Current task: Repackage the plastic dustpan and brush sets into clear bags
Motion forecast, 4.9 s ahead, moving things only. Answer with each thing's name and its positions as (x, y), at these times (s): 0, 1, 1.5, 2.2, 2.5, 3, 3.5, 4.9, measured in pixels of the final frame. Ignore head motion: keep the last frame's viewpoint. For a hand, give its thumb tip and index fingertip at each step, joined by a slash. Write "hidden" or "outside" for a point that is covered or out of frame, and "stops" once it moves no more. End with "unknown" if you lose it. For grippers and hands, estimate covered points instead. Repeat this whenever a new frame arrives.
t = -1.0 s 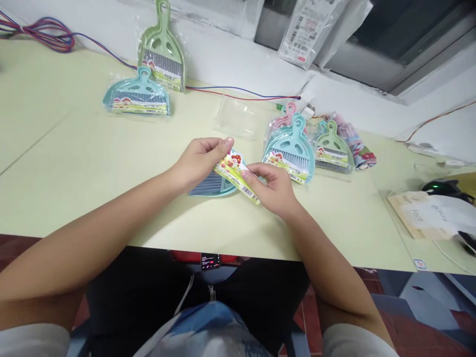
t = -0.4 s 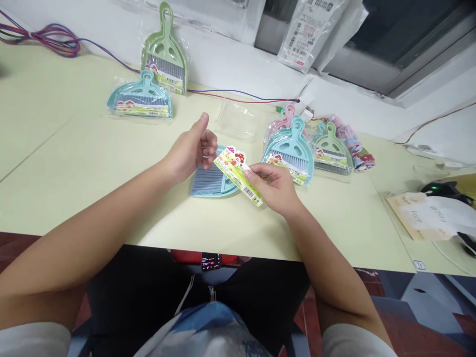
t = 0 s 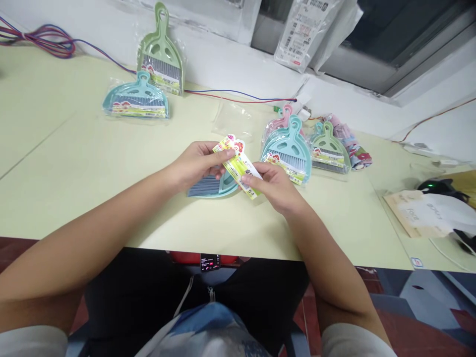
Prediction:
yellow-green paper label card: (238, 167) (233, 175) (229, 173) (209, 169) (214, 169) stops
light blue dustpan and brush set: (219, 184) (219, 184) (219, 184) (220, 175) stops
left hand: (242, 154)/(238, 161) (231, 150)/(230, 159) (229, 151)/(226, 158) (218, 146)/(213, 151) (218, 151)/(209, 145) (211, 163)/(208, 157) (208, 158)/(204, 160) (214, 165)/(206, 168)
right hand: (240, 178)/(235, 176) (238, 183)/(245, 174) (229, 199)/(225, 196) (248, 190)/(249, 191) (247, 182)/(248, 184) (251, 176)/(252, 182) stops

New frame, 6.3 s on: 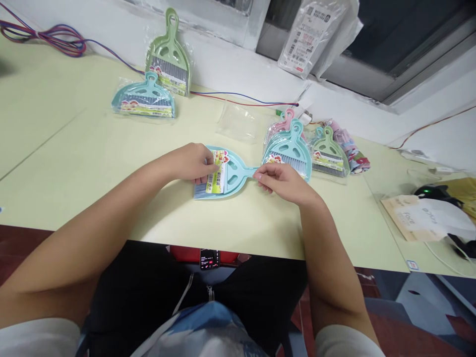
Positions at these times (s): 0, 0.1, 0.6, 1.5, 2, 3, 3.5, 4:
yellow-green paper label card: (216, 174) (216, 174) (214, 176) (214, 174) (204, 179) stops
light blue dustpan and brush set: (226, 174) (226, 174) (226, 175) (226, 175) (222, 177) (206, 182) stops
clear plastic bag: (238, 122) (238, 122) (238, 122) (238, 122) (238, 122) (238, 122) (224, 125) (224, 119)
left hand: (218, 172)/(208, 176) (220, 166)/(210, 169) (225, 173)/(229, 165) (222, 170)/(225, 163) (205, 141)/(206, 136) (176, 118)/(176, 124) (196, 119)/(193, 107) (203, 118)/(201, 113)
right hand: (254, 176)/(255, 181) (254, 176)/(255, 181) (245, 185)/(245, 167) (248, 182)/(243, 169) (244, 182)/(238, 171) (239, 131)/(242, 131) (240, 145)/(238, 138) (232, 163)/(223, 150)

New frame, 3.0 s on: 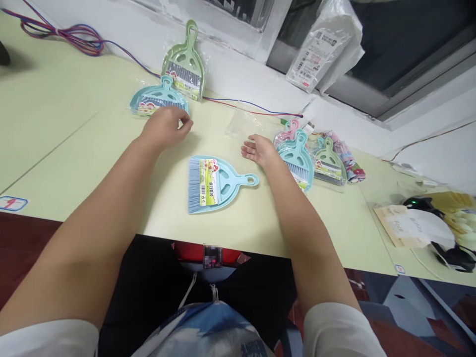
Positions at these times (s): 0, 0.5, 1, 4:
yellow-green paper label card: (209, 182) (209, 182) (209, 182) (201, 128)
light blue dustpan and brush set: (218, 184) (218, 184) (218, 184) (206, 136)
clear plastic bag: (247, 127) (237, 132) (239, 127) (234, 189)
left hand: (194, 123)/(191, 128) (212, 125)/(209, 113) (219, 125)/(215, 120) (217, 164)/(225, 142)
right hand: (247, 137)/(250, 137) (251, 151)/(248, 145) (246, 168)/(237, 156) (224, 156)/(229, 142)

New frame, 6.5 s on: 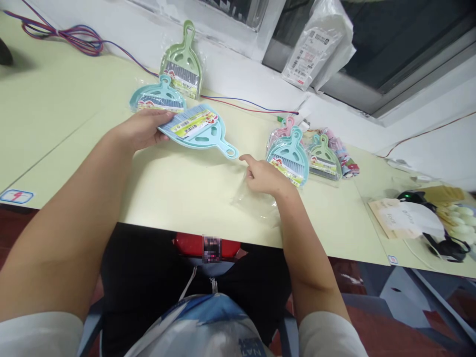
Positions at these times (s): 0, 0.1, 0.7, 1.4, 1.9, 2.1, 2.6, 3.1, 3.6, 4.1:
yellow-green paper label card: (195, 125) (195, 124) (196, 128) (209, 137) (209, 140) (211, 141) (219, 151) (220, 156) (222, 160) (222, 162)
light blue dustpan and brush set: (199, 130) (199, 130) (200, 134) (212, 143) (212, 146) (213, 147) (221, 158) (222, 163) (224, 166) (225, 169)
clear plastic bag: (257, 199) (255, 199) (238, 189) (236, 191) (234, 189) (232, 187) stops
left hand: (173, 116)/(179, 118) (173, 115)/(179, 117) (177, 116)/(183, 121) (192, 126)/(198, 130) (194, 127)/(199, 132) (196, 129)/(200, 133) (207, 138)/(211, 143) (210, 145)/(215, 148) (208, 153)/(216, 152) (211, 146)/(218, 155)
right hand: (252, 179)/(240, 161) (250, 177)/(239, 161) (246, 176)/(245, 172) (241, 176)/(240, 171) (239, 173)/(237, 169) (240, 171)/(238, 166) (238, 168)/(235, 164) (237, 170)/(234, 166) (238, 169)/(232, 166) (238, 171)/(232, 170)

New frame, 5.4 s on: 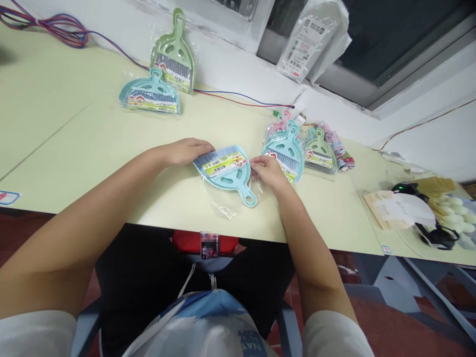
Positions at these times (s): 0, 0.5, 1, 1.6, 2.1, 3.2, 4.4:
yellow-green paper label card: (225, 165) (221, 168) (222, 174) (226, 178) (225, 180) (230, 184) (235, 189)
light blue dustpan and brush set: (227, 172) (224, 175) (226, 181) (231, 184) (229, 186) (234, 190) (240, 195)
clear plastic bag: (229, 182) (226, 184) (227, 187) (231, 187) (229, 188) (232, 190) (235, 194)
left hand: (214, 149)/(218, 156) (225, 153)/(226, 155) unknown
right hand: (249, 165)/(250, 164) (247, 164)/(248, 164) (249, 164)/(249, 165) (250, 164)/(250, 166) (250, 165)/(250, 166) (253, 165)/(253, 165) (264, 220)/(263, 214)

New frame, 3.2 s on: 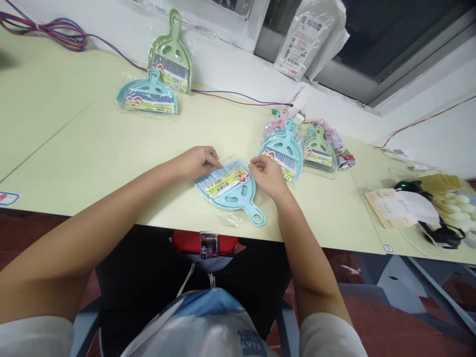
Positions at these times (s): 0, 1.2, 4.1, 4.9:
yellow-green paper label card: (228, 183) (233, 188) (319, 166) (319, 166)
light blue dustpan and brush set: (231, 189) (238, 194) (319, 155) (319, 155)
clear plastic bag: (230, 189) (233, 193) (319, 157) (319, 157)
left hand: (213, 168)/(221, 171) (205, 157)/(212, 155) (205, 154)/(211, 154) (160, 116)/(156, 114)
right hand: (250, 164)/(250, 164) (262, 219)/(261, 213) (343, 118)/(338, 118) (231, 167)/(247, 177)

